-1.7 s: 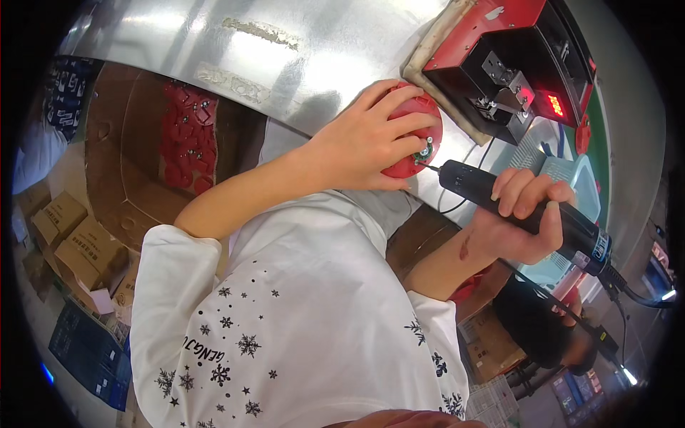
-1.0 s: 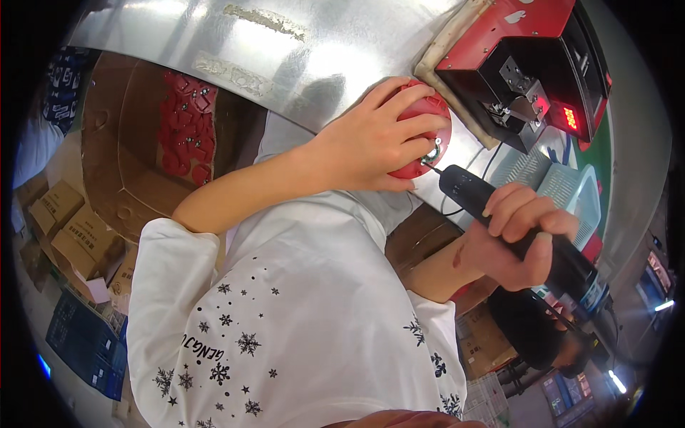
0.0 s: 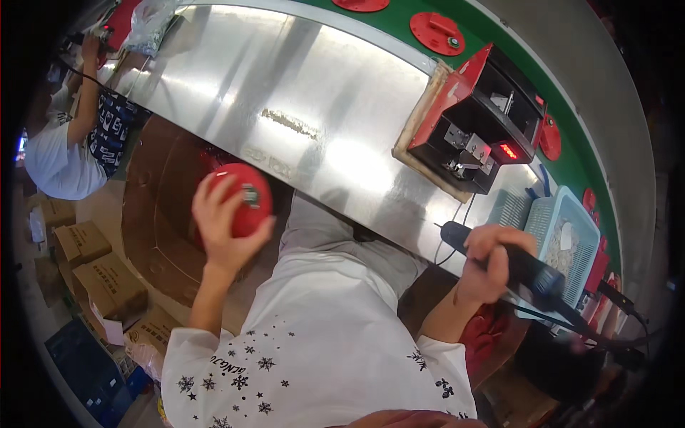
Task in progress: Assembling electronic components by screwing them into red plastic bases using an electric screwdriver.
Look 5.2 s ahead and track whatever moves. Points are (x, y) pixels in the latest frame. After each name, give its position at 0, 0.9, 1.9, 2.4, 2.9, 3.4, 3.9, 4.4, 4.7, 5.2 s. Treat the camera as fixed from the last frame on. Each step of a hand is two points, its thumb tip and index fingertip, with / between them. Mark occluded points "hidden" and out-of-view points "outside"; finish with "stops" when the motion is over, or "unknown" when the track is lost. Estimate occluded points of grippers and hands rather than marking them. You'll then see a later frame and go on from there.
black electric screwdriver: (503, 260) (497, 264) (543, 183) (517, 233) (504, 226) (495, 214) (490, 218) (545, 190) (534, 184) (517, 229)
round red plastic base: (437, 33) (405, 14) (389, 205) (394, 199) (396, 201) stops
left hand: (266, 217)/(246, 194) (410, 15)/(412, 0) (394, 209)/(403, 182) (413, 224)/(409, 212) (409, 220)/(407, 216) (417, 221)/(408, 211) (415, 222)/(407, 215) (412, 221)/(410, 211) (413, 223)/(408, 213) (401, 243)/(414, 212)
right hand: (498, 251)/(506, 234) (496, 250)/(504, 239) (554, 194)/(547, 162) (543, 224)/(537, 201) (524, 213)/(518, 194) (494, 199)/(489, 191) (475, 201)/(487, 192) (585, 177)/(565, 150) (559, 170)/(545, 146) (546, 224)/(538, 199)

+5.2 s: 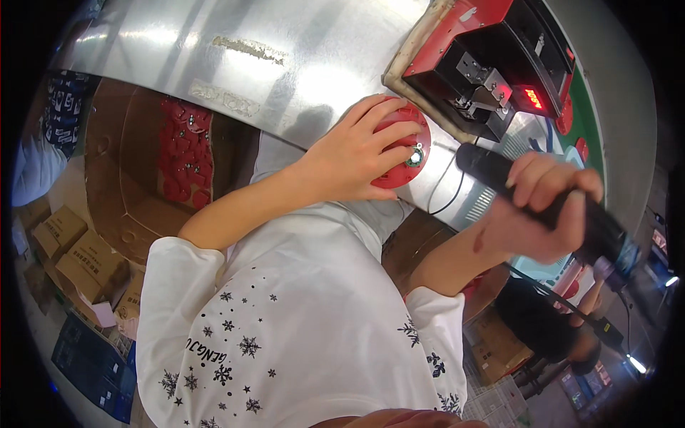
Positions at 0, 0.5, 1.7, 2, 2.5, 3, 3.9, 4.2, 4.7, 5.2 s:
black electric screwdriver: (546, 203) (513, 204) (516, 263) (509, 216) (491, 238) (512, 222) (585, 156) (556, 206) (519, 200) (516, 195)
round red plastic base: (389, 142) (387, 142) (210, 147) (168, 141) hidden hidden hidden hidden hidden hidden
round red plastic base: hidden hidden hidden hidden hidden outside (387, 149) (392, 144) stops
left hand: (390, 189)/(407, 155) (391, 186)/(402, 154) (251, 170)/(221, 140) (187, 125)/(156, 108) unknown
right hand: (579, 207)/(576, 176) (542, 203)/(538, 181) (520, 273)/(526, 247) (498, 196)/(509, 183) (483, 223)/(497, 212) (506, 215)/(515, 197) (613, 159)/(614, 123) (598, 202)/(588, 180) (548, 195)/(545, 169) (514, 166)/(516, 157)

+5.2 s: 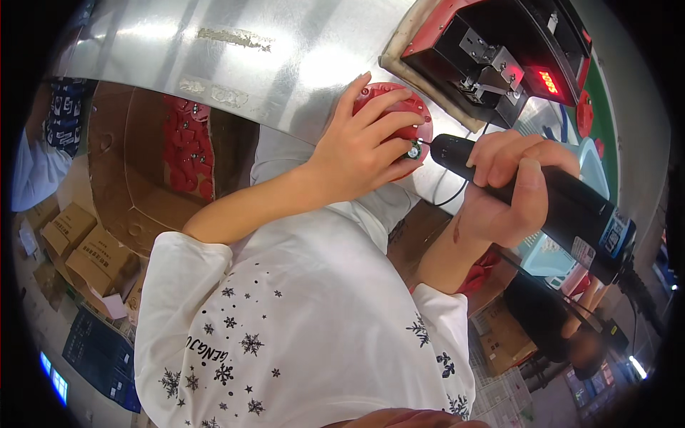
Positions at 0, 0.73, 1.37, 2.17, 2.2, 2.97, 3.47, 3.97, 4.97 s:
black electric screwdriver: (530, 196) (526, 196) (615, 150) (600, 169) (595, 176) (515, 219) (497, 224) (513, 289) (511, 222)
round red plastic base: (389, 129) (382, 132) (385, 130) (381, 129) (379, 131) (380, 134) (379, 129) (303, 142) hidden
left hand: (410, 162)/(406, 148) (413, 161)/(400, 152) (411, 160)/(400, 150) (397, 181)/(401, 149) (395, 181)/(400, 149) (399, 178)/(399, 150) (401, 176)/(403, 148) (351, 175)/(341, 143) unknown
right hand: (529, 162)/(532, 152) (514, 172)/(519, 155) (660, 151)/(639, 99) (642, 156)/(636, 115) (638, 164)/(634, 118) (544, 219)/(543, 197) (497, 218)/(499, 205) (526, 317)/(537, 279) (501, 200)/(519, 191)

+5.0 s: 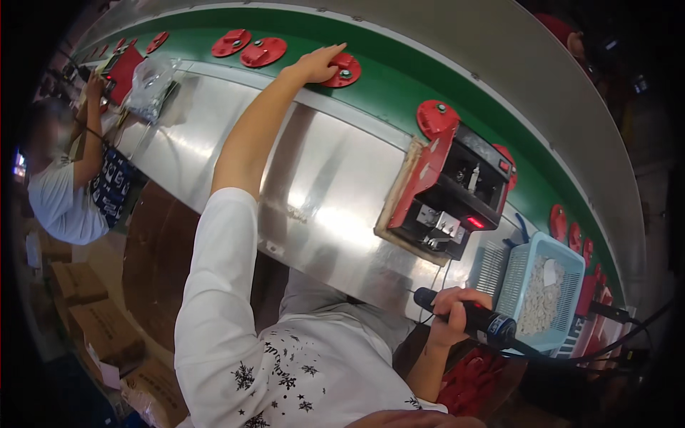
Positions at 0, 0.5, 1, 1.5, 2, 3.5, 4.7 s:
black electric screwdriver: (464, 315) (475, 306) (515, 257) (506, 249) (471, 292) (455, 287) (500, 270)
round red plastic base: (337, 70) (338, 113) (361, 275) (374, 271) stops
left hand: (336, 66)/(342, 47) (329, 103)/(330, 84) (357, 274)/(366, 251) (386, 288)/(390, 271) (393, 289)/(389, 281) stops
right hand: (454, 303)/(467, 295) (473, 302)/(479, 289) (538, 239)/(523, 220) (521, 228)/(510, 205) (491, 280)/(485, 265) (441, 275)/(446, 272) (525, 236)/(525, 228)

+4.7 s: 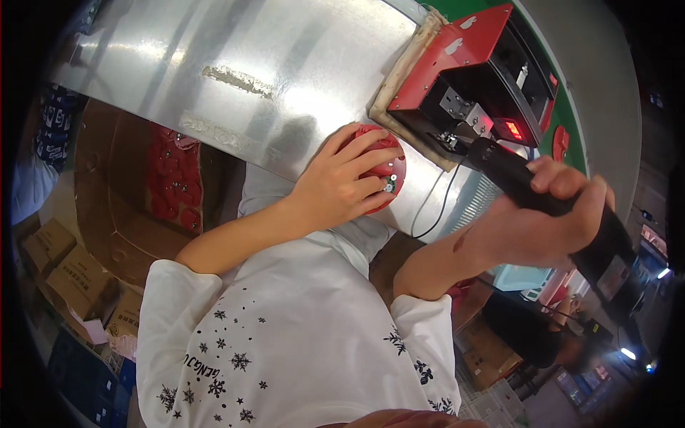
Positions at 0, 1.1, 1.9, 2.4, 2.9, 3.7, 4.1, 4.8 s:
black electric screwdriver: (551, 214) (488, 251) (466, 247) (461, 253) (480, 247) (483, 242) (526, 256) (563, 208)
round red plastic base: (365, 169) (367, 168) (365, 167) (356, 168) (149, 174) hidden hidden hidden
round red plastic base: hidden hidden hidden hidden outside outside (315, 70) (366, 178)
left hand: (385, 195)/(374, 187) (372, 215)/(383, 186) (374, 211)/(382, 184) (371, 208)/(371, 183) (180, 177)/(147, 165) outside (278, 89)/(300, 70) (355, 184)/(365, 153)
right hand: (596, 187)/(591, 174) (524, 256)/(520, 232) (471, 245)/(469, 230) (461, 250)/(467, 220) (466, 226)/(480, 212) (479, 223)/(489, 209) (545, 260)/(547, 234) (578, 179)/(583, 157)

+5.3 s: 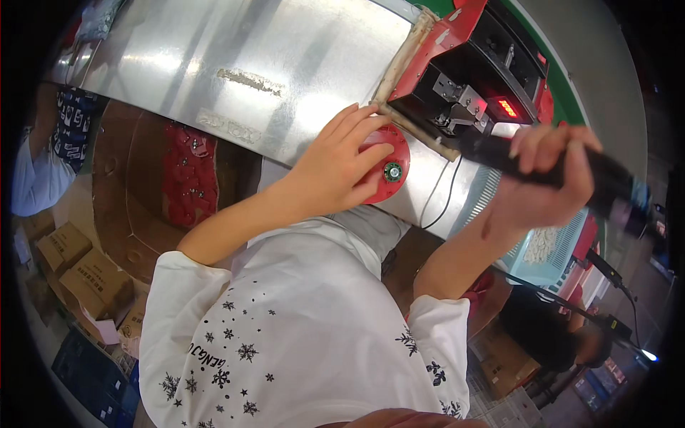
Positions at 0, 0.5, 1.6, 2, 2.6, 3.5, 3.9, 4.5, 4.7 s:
black electric screwdriver: (557, 174) (504, 187) (494, 172) (570, 197) (564, 132) (486, 209) (474, 213) (494, 273) (491, 223)
round red plastic base: (369, 162) (370, 156) (370, 155) (372, 157) (372, 156) (370, 157) (370, 156) (282, 169) (163, 168)
left hand: (376, 172)/(391, 150) (394, 184)/(387, 170) (395, 180)/(390, 168) (393, 182)/(390, 169) (387, 200)/(392, 169) (384, 200)/(393, 167) (387, 196)/(395, 165) (318, 193)/(313, 162) (209, 169)/(182, 152)
right hand: (577, 157)/(568, 130) (525, 181)/(522, 154) (487, 162)/(486, 148) (612, 207)/(612, 168) (577, 114)/(568, 83) (505, 202)/(501, 182) (468, 203)/(471, 192) (513, 291)/(523, 259) (488, 208)/(496, 189)

